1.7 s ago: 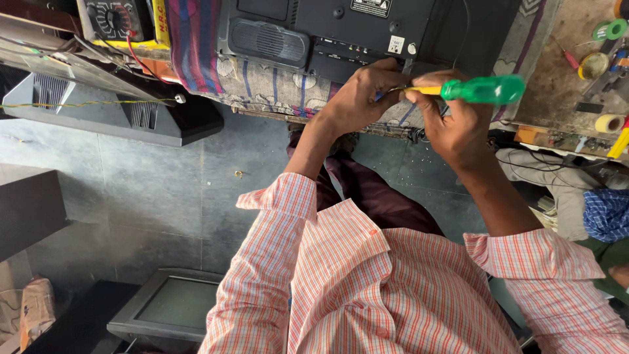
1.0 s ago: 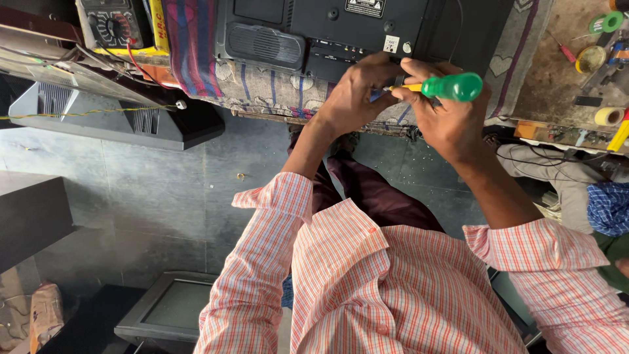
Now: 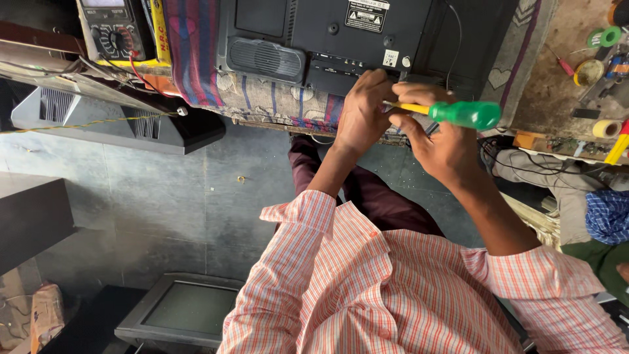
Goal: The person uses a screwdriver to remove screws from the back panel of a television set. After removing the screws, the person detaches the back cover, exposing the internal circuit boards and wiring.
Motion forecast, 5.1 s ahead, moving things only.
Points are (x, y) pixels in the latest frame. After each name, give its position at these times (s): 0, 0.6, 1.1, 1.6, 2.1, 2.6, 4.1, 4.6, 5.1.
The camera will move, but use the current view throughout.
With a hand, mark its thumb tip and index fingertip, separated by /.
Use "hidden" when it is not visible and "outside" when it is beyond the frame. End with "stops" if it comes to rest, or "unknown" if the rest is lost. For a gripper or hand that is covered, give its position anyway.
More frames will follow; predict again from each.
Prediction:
screwdriver with green handle and yellow shaft: (434, 111) (495, 152) outside (572, 141) (572, 146) (570, 155) outside (613, 91) outside
left hand: (400, 106)/(392, 95) (380, 118)/(391, 130) (406, 138)/(416, 136) (440, 125)/(453, 122) (505, 133)/(511, 121) (511, 137)/(517, 124) (445, 116)/(449, 119) (482, 98)/(489, 70) (452, 60)/(474, 57)
right hand: (396, 114)/(405, 100) (447, 144)/(459, 126) (588, 136)/(588, 135) (544, 126)/(550, 125) (544, 135)/(551, 124) (542, 139)/(559, 125) (579, 85)/(603, 72) (554, 71)/(583, 63) (592, 58)/(618, 48)

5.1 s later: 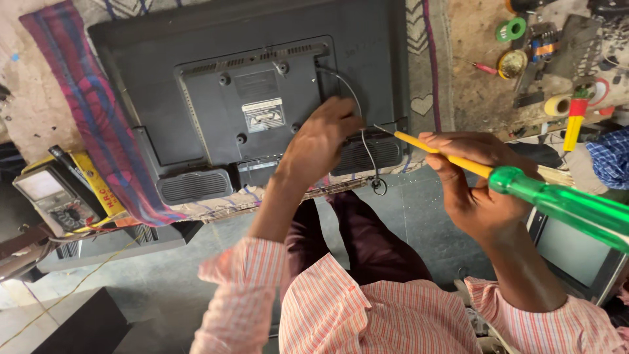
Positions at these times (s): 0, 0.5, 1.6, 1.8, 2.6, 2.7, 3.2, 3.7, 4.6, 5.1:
screwdriver with green handle and yellow shaft: (494, 176) (531, 157) (439, 181) (444, 176) (422, 163) (420, 159) (420, 176) (421, 174) (417, 167) (421, 163)
left hand: (344, 137)/(361, 129) (360, 130)/(358, 133) (364, 124)/(371, 124) (366, 124)/(373, 125) (369, 124)/(389, 117) (370, 124)/(391, 115) (363, 127)/(391, 114) (361, 128)/(386, 117) (357, 131)/(384, 117) (357, 129)/(371, 126)
right hand: (431, 150)/(446, 142) (461, 142)/(480, 132) (395, 153)/(406, 151) (399, 153)/(410, 150) (380, 142)/(387, 135) (379, 148)/(386, 135) (376, 153)/(387, 144) (382, 152)/(391, 141) (380, 156)/(393, 141) (388, 153)/(395, 136)

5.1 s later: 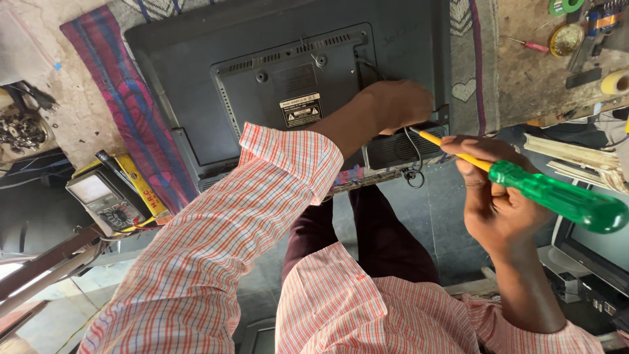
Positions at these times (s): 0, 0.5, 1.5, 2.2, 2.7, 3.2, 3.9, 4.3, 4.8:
screwdriver with green handle and yellow shaft: (494, 169) (566, 174) (461, 48) (413, 69) (436, 53) (435, 47) (448, 81) (474, 164) (465, 163)
left hand: (392, 124)/(406, 121) (401, 127)/(401, 126) (407, 124)/(421, 113) (395, 111)/(395, 112) (374, 132)/(378, 118) (387, 81)/(377, 49) (350, 73)/(355, 66) (356, 68)/(355, 63) (371, 131)/(381, 125)
right hand: (454, 158)/(464, 141) (542, 168)/(556, 164) (408, 53)/(416, 42) (377, 61)/(378, 50) (382, 62)/(389, 43) (381, 61)/(404, 28) (406, 82)/(402, 73) (430, 155)/(432, 143) (421, 155)/(425, 146)

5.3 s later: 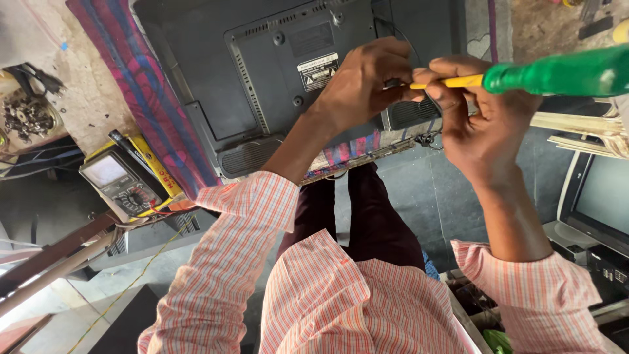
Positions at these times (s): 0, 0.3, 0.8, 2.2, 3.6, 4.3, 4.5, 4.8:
screwdriver with green handle and yellow shaft: (486, 80) (479, 90) (486, 72) (473, 121) (473, 177) (350, 141) (333, 158) (322, 166)
left hand: (418, 97)/(409, 85) (420, 107)/(413, 84) (403, 107)/(401, 79) (401, 118)/(408, 94) (370, 108)/(373, 100) (303, 166)/(300, 150) (303, 149)/(287, 120) (304, 139)/(295, 130)
right hand: (427, 79)/(435, 66) (421, 84)/(435, 63) (427, 84)/(448, 54) (420, 105)/(428, 102) (412, 149)/(425, 140) (311, 140)/(311, 134) (295, 147)/(296, 143) (292, 148)/(275, 140)

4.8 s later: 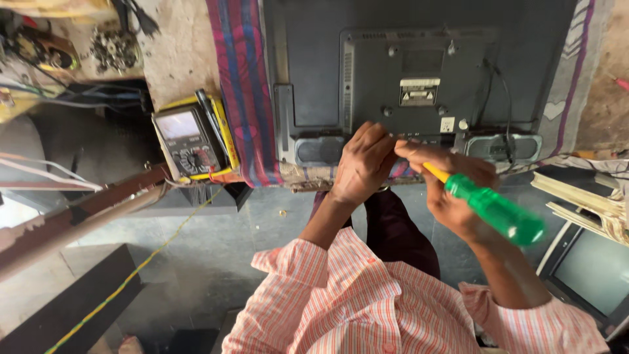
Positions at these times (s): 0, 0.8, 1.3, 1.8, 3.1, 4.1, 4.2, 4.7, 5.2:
screwdriver with green handle and yellow shaft: (450, 181) (442, 178) (432, 177) (485, 185) outside outside outside outside outside
left hand: (401, 151)/(398, 141) (405, 149)/(406, 132) (408, 143)/(404, 126) (407, 130)/(409, 123) (531, 86)/(538, 72) (537, 86)/(538, 81) (537, 86)/(539, 81) (539, 86)/(547, 76) (539, 96)/(524, 77)
right hand: (416, 157)/(411, 146) (409, 157)/(419, 132) (417, 168)/(422, 140) (469, 186)/(467, 161) outside (620, 62)/(628, 59) (612, 64)/(621, 62) (604, 54)/(621, 54) (579, 65)/(610, 47)

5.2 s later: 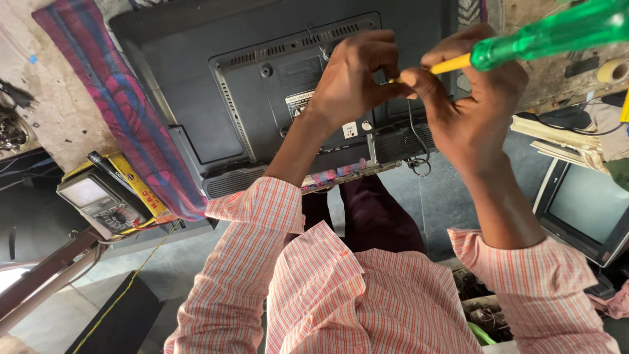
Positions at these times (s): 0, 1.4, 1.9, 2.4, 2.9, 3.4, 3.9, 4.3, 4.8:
screwdriver with green handle and yellow shaft: (474, 59) (528, 32) (524, 48) stops
left hand: (411, 89)/(389, 71) (385, 82)/(386, 70) (387, 97)/(398, 101) (137, 115)/(136, 102) (95, 83)/(97, 73) (104, 83)/(106, 65) (52, 98)/(42, 63) (191, 176)/(160, 139) (248, 197)/(236, 166)
right hand: (407, 71)/(429, 48) (510, 52)/(528, 49) (472, 98)/(455, 89) (445, 148)/(433, 143) (401, 145)/(394, 141) (388, 137)/(382, 133) (429, 131)/(438, 113) (415, 168)/(421, 112) (426, 158)/(432, 115)

